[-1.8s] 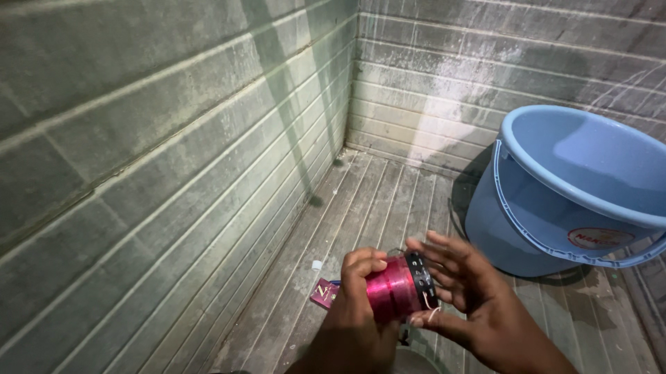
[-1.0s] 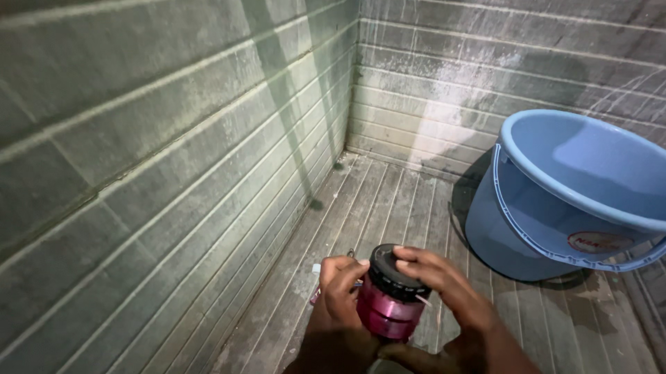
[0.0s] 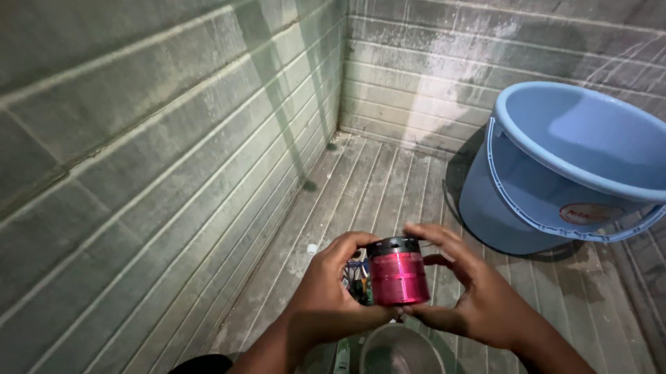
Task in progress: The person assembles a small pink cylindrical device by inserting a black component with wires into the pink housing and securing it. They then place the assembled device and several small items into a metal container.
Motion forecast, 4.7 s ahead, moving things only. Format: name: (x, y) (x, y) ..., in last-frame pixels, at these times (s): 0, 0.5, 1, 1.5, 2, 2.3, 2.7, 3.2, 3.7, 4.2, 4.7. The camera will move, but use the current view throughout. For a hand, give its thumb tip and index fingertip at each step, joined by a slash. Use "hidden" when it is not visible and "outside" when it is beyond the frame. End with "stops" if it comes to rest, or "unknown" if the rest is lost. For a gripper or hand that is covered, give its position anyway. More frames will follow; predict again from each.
pink cylindrical device with black cap: (396, 272) (396, 287) (394, 283) (411, 318) (424, 344) (423, 306) (426, 311) (407, 345) (384, 373) stops
left hand: (393, 315)/(382, 249) (397, 327)/(384, 266) (397, 323)/(383, 266) (392, 350)/(405, 293) (395, 345)/(438, 315) (391, 317)/(400, 253) (354, 264)/(327, 226) (349, 266)/(323, 228) (351, 274)/(326, 232) stops
right hand: (412, 313)/(409, 228) (411, 327)/(396, 248) (417, 319)/(408, 236) (432, 306)/(425, 287) outside/(401, 307) (430, 339)/(415, 287) (424, 342)/(416, 293) outside/(395, 321) outside/(373, 342) outside/(380, 354) outside/(381, 363)

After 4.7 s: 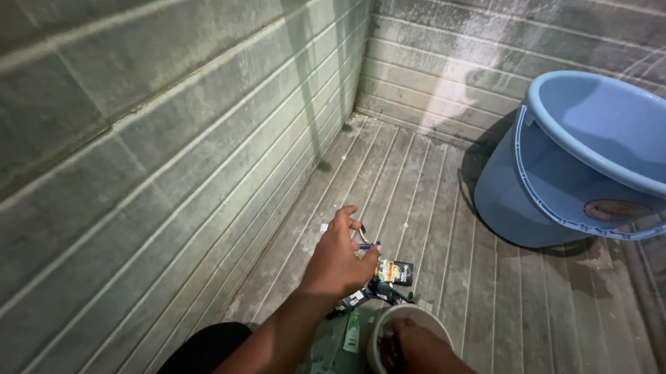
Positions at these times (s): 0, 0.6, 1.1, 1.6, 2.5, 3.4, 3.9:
pink cylindrical device with black cap: (391, 350) (448, 325) (418, 338) (413, 342) (404, 349) stops
left hand: (378, 251)/(354, 207) (398, 364)/(407, 303) (389, 350)/(375, 342) (398, 357)/(386, 356) (393, 343)/(380, 326) (366, 262)/(364, 267) (367, 265)/(361, 268)
right hand: (388, 356)/(392, 336) (461, 350)/(435, 303) (429, 369)/(424, 326) (392, 354)/(396, 333) (430, 341)/(422, 335) (396, 278)/(410, 306) (403, 280)/(401, 276)

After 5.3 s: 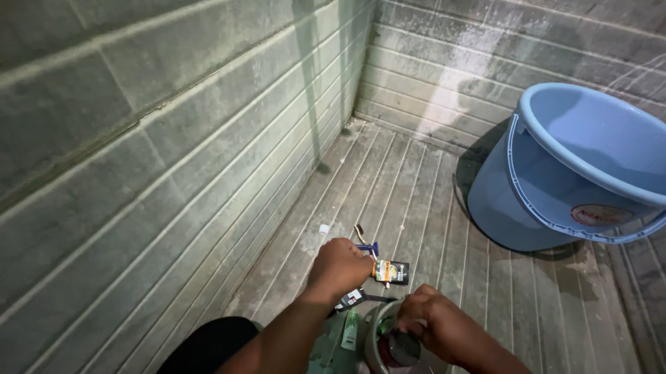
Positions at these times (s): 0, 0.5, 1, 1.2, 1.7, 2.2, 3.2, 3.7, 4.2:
black tube with white label: (351, 298) (351, 298) (351, 298) (351, 298) (351, 298) (357, 295) (426, 261) (432, 310) (420, 316)
left hand: (370, 264)/(359, 265) (369, 264)/(359, 265) (367, 267)/(361, 271) (357, 275)/(354, 269) (339, 329)/(341, 317) (340, 331)/(338, 313) (375, 284)/(406, 271) (367, 242)/(370, 234) (371, 246)/(368, 235)
right hand: (404, 331)/(402, 328) (391, 340)/(392, 334) (394, 343)/(388, 334) (416, 299)/(409, 292) (435, 282)/(431, 272) (435, 281)/(431, 272) (435, 252)/(436, 239) (444, 306)/(441, 300) (439, 320)/(436, 316)

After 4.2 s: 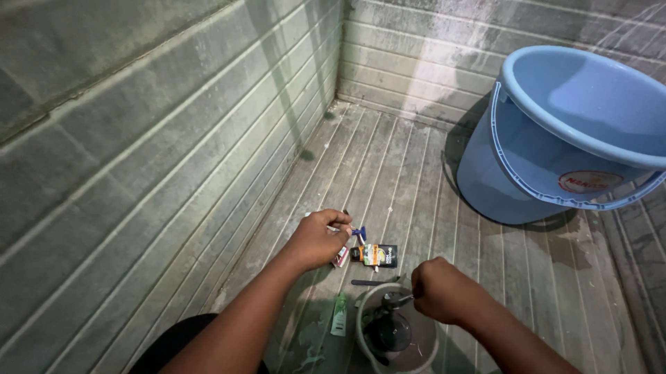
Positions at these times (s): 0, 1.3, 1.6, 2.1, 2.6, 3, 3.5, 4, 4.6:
black tube with white label: (398, 300) (381, 316) (377, 314) (377, 314) (377, 314) (377, 314) (377, 314) (377, 314) hidden
black and orange face wash tube: (377, 256) (377, 256) (377, 256) (377, 256) (375, 257) (371, 256) (376, 248) (413, 223) (416, 293)
left hand: (349, 232)/(347, 221) (342, 234)/(341, 227) (333, 238)/(333, 231) (337, 251)/(337, 246) (335, 254)/(334, 244) (345, 256)/(345, 253) (332, 243)/(330, 237) (344, 251)/(343, 245) (348, 246)/(350, 240)
right hand: (422, 301)/(420, 297) (394, 311)/(397, 308) (404, 315)/(395, 297) (402, 257)/(404, 254) (396, 251)/(392, 264) (390, 248)/(384, 260) (388, 246)/(391, 250) (432, 221)/(430, 206) (440, 283)/(441, 278)

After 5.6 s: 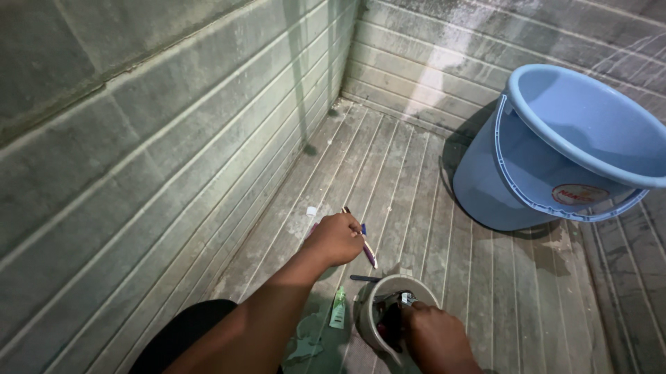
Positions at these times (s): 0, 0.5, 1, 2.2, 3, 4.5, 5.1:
maroon cardboard box: (347, 245) (347, 245) (347, 245) hidden (337, 241) (349, 235) (402, 243)
left hand: (360, 238)/(357, 233) (357, 239)/(355, 234) (359, 241)/(357, 236) (360, 240)/(358, 234) (331, 253)/(334, 246) (339, 247)/(341, 231) (370, 241)/(396, 231)
right hand: (411, 329)/(410, 319) (427, 319)/(404, 298) (435, 316)/(411, 302) (422, 309)/(416, 301) (435, 259)/(446, 254) (435, 249)/(441, 244) (403, 268)/(414, 209)

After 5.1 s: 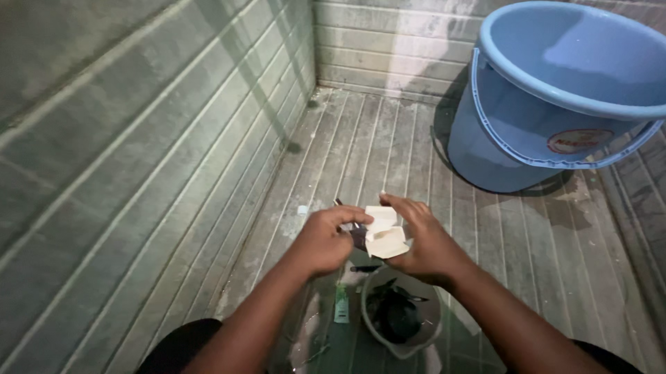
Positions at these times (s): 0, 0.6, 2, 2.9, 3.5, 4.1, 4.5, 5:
maroon cardboard box: (377, 234) (407, 258) (391, 298) (382, 306) stops
left hand: (344, 237)/(370, 222) (349, 262)/(337, 241) (373, 313)/(341, 272) (386, 305)/(347, 275) (377, 306)/(346, 277) (377, 308)/(348, 280) (376, 310)/(346, 286) (380, 316)/(345, 284)
right hand: (382, 259)/(384, 196) (411, 261)/(402, 233) (395, 307)/(382, 293) (398, 297)/(385, 279) (402, 307)/(398, 292) (398, 295)/(395, 283) (394, 296)/(397, 289) (393, 297)/(400, 295)

